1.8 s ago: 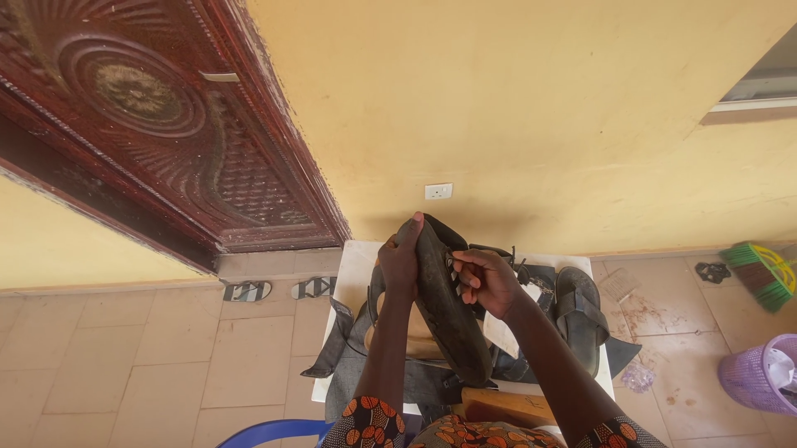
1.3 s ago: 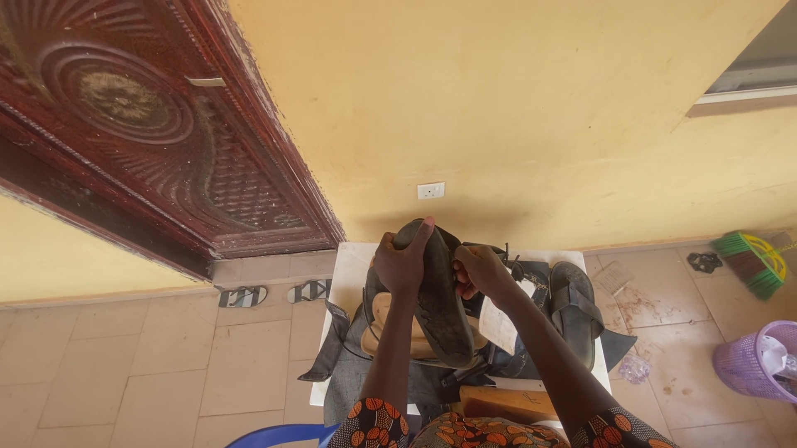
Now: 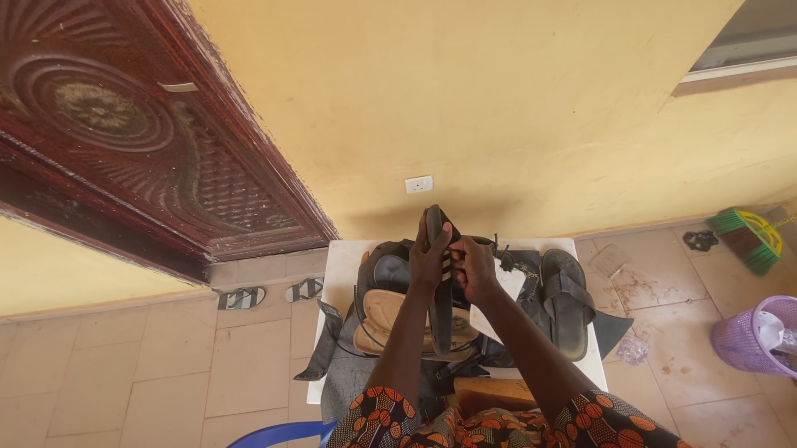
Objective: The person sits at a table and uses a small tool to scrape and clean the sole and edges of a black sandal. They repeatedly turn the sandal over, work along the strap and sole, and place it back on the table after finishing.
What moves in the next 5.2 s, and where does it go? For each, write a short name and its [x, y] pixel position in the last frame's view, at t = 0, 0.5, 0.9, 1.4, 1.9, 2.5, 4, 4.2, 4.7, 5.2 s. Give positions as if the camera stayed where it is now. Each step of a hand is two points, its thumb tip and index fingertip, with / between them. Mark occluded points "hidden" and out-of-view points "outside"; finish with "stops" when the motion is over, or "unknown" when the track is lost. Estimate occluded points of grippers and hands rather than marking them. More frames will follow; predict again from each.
black slide sandal with white-striped strap: [442, 279] [435, 277] [430, 276] [433, 278] [442, 284] [443, 262] [440, 277] stops
left hand: [451, 222]/[421, 214] [448, 218]/[431, 216] [448, 223]/[424, 213] [442, 211]/[427, 217] [444, 212]/[440, 220] [465, 273]/[447, 235] [449, 232]/[410, 235] [454, 235]/[407, 231] [438, 222]/[394, 231] [444, 235]/[407, 234]
right hand: [453, 244]/[456, 257] [450, 236]/[451, 253] [438, 267]/[450, 260] [437, 250]/[449, 254] [437, 239]/[451, 247] [453, 220]/[459, 235] [450, 252]/[453, 242] [453, 253]/[468, 260] [455, 236]/[454, 261] [457, 247]/[456, 264]

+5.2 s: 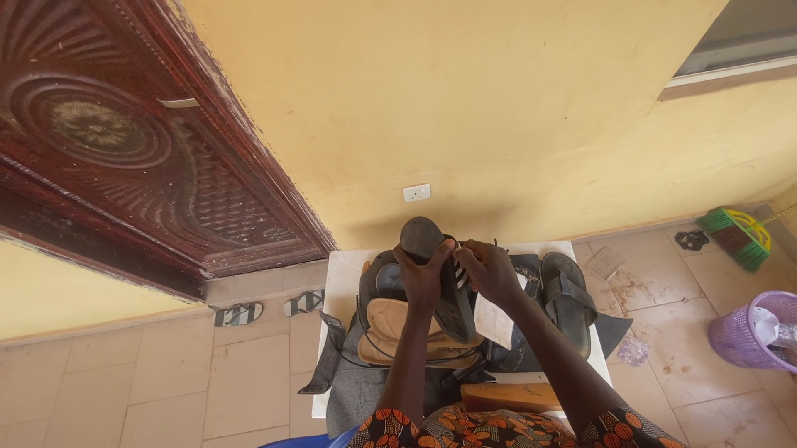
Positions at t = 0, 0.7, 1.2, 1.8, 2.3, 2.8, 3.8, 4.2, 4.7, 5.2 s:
black slide sandal with white-striped strap: [447, 281] [434, 272] [463, 256] [471, 268] [484, 267] [478, 278] [485, 280] [489, 277] [490, 286] [474, 263]
left hand: [450, 240]/[412, 240] [404, 244]/[383, 267] [463, 278]/[457, 234] [462, 247]/[463, 269] [482, 248]/[464, 270] [476, 258]/[469, 271] [478, 247]/[467, 254] [481, 278]/[489, 257] [489, 258]/[483, 268] [466, 230]/[468, 233]
right hand: [462, 252]/[462, 268] [448, 292]/[455, 265] [480, 273]/[468, 256] [475, 258]/[498, 190] [460, 224]/[487, 219] [456, 228]/[467, 233] [462, 220]/[466, 232] [470, 218]/[466, 231] [449, 239]/[450, 250] [461, 210]/[444, 233]

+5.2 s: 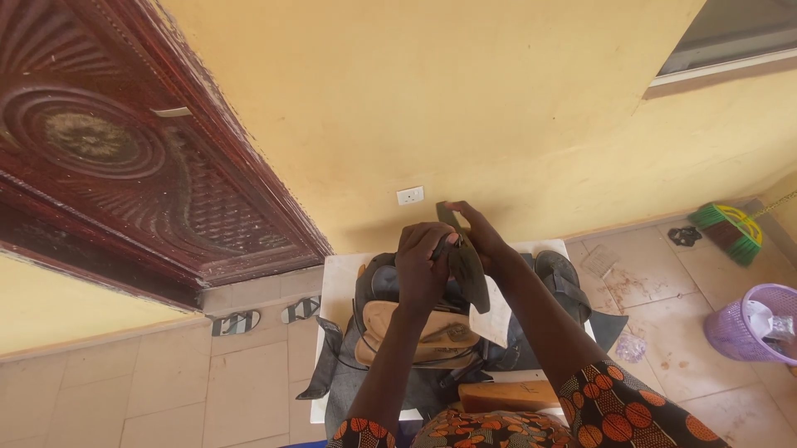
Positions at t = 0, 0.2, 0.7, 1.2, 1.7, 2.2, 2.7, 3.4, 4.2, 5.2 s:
black slide sandal with white-striped strap: [464, 261] [461, 266] [464, 262] [464, 251] [445, 261] [446, 258] [438, 256] [436, 259] [434, 253] [421, 251]
left hand: [454, 228]/[456, 231] [450, 238]/[451, 238] [448, 241]/[450, 245] [439, 230]/[441, 235] [438, 233]/[437, 232] [427, 237]/[434, 239] [406, 223]/[412, 231] [420, 238]/[418, 238] [414, 231]/[400, 223] [397, 236]/[397, 247]
right hand: [450, 210]/[435, 234] [436, 260]/[429, 250] [436, 223]/[476, 226] [444, 219]/[487, 204] [438, 242]/[422, 264] [426, 252]/[450, 235] [409, 282]/[445, 238] [417, 273]/[437, 243] [412, 284]/[440, 231] [400, 274]/[427, 224]

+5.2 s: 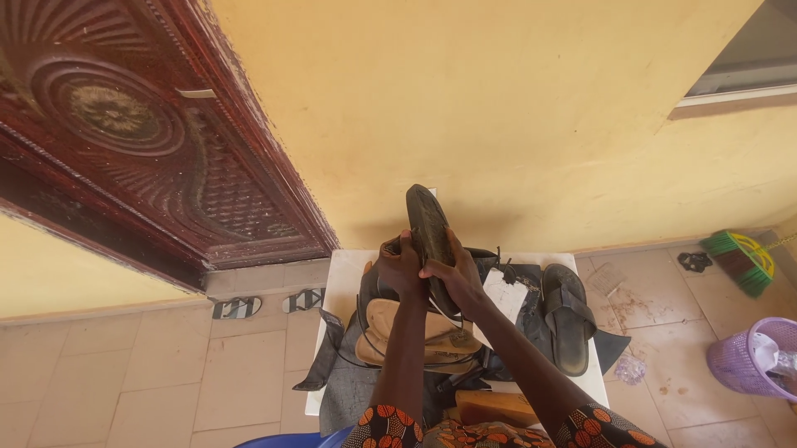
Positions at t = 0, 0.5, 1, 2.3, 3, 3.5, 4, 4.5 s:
black slide sandal with white-striped strap: [433, 251] [460, 252] [466, 266] [475, 278] [470, 271] [468, 264] [471, 277] [472, 277]
left hand: [409, 234]/[408, 245] [445, 242]/[445, 244] [460, 256]/[448, 280] [457, 272]/[449, 272] [450, 252]/[446, 273] [441, 250]/[443, 275] [452, 262]/[452, 279] [445, 261]/[449, 279]
right hand: [412, 272]/[441, 224] [439, 221]/[449, 223] [435, 239]/[455, 241] [444, 246]/[485, 252] [444, 237]/[481, 249] [435, 234]/[474, 240] [447, 248]/[486, 256] [444, 247]/[485, 255]

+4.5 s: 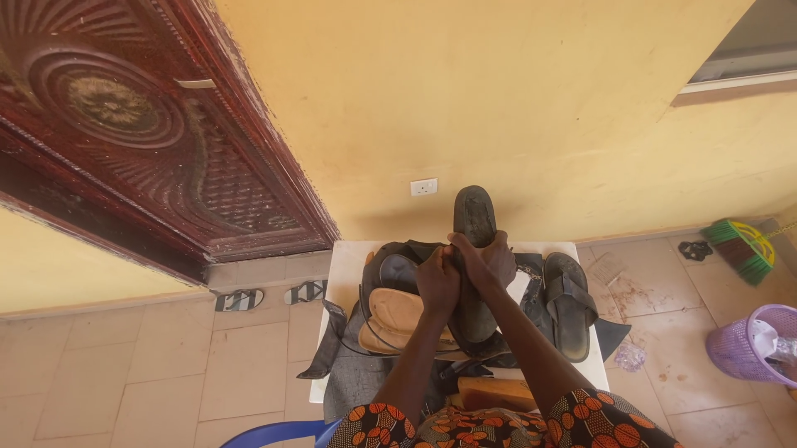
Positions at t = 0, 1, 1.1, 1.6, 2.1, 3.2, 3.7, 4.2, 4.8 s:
black slide sandal with white-striped strap: [473, 265] [473, 261] [475, 261] [487, 253] [479, 262] [476, 262] [452, 294] [453, 301] [452, 280]
left hand: [446, 250]/[451, 268] [450, 246]/[451, 275] [443, 246]/[451, 274] [452, 242]/[460, 258] [475, 245]/[469, 276] [453, 250]/[454, 276] [461, 268]/[455, 272] [429, 273]/[430, 270] [451, 263]/[429, 252]
right hand: [446, 236]/[486, 244] [443, 235]/[481, 237] [447, 233]/[483, 240] [471, 215]/[492, 231] [458, 226]/[471, 239] [463, 218]/[470, 231] [459, 243]/[461, 248] [466, 293]/[442, 259] [462, 250]/[460, 263]

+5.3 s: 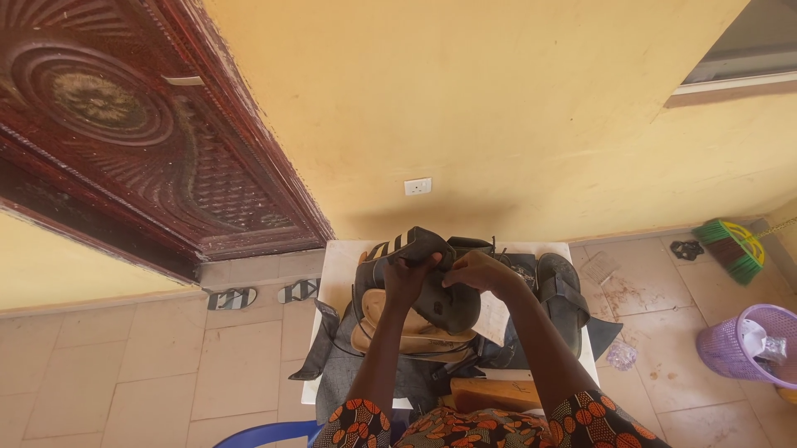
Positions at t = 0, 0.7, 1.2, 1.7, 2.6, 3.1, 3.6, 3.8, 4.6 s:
black slide sandal with white-striped strap: [440, 284] [431, 283] [426, 283] [424, 272] [419, 288] [420, 295] [445, 296] [441, 296] [431, 285]
left hand: [447, 252]/[425, 261] [436, 255]/[420, 258] [426, 252]/[419, 258] [408, 238]/[403, 255] [394, 226]/[405, 251] [394, 222]/[393, 234] [427, 270]/[417, 259] [436, 280]/[424, 277] [395, 268]/[392, 274]
right hand: [446, 282]/[452, 282] [431, 278]/[449, 272] [432, 268]/[453, 281] [427, 289]/[441, 293] [425, 288]/[427, 289] [455, 314]/[448, 298] [481, 293]/[485, 285] [447, 275]/[448, 278] [449, 281]/[456, 268]

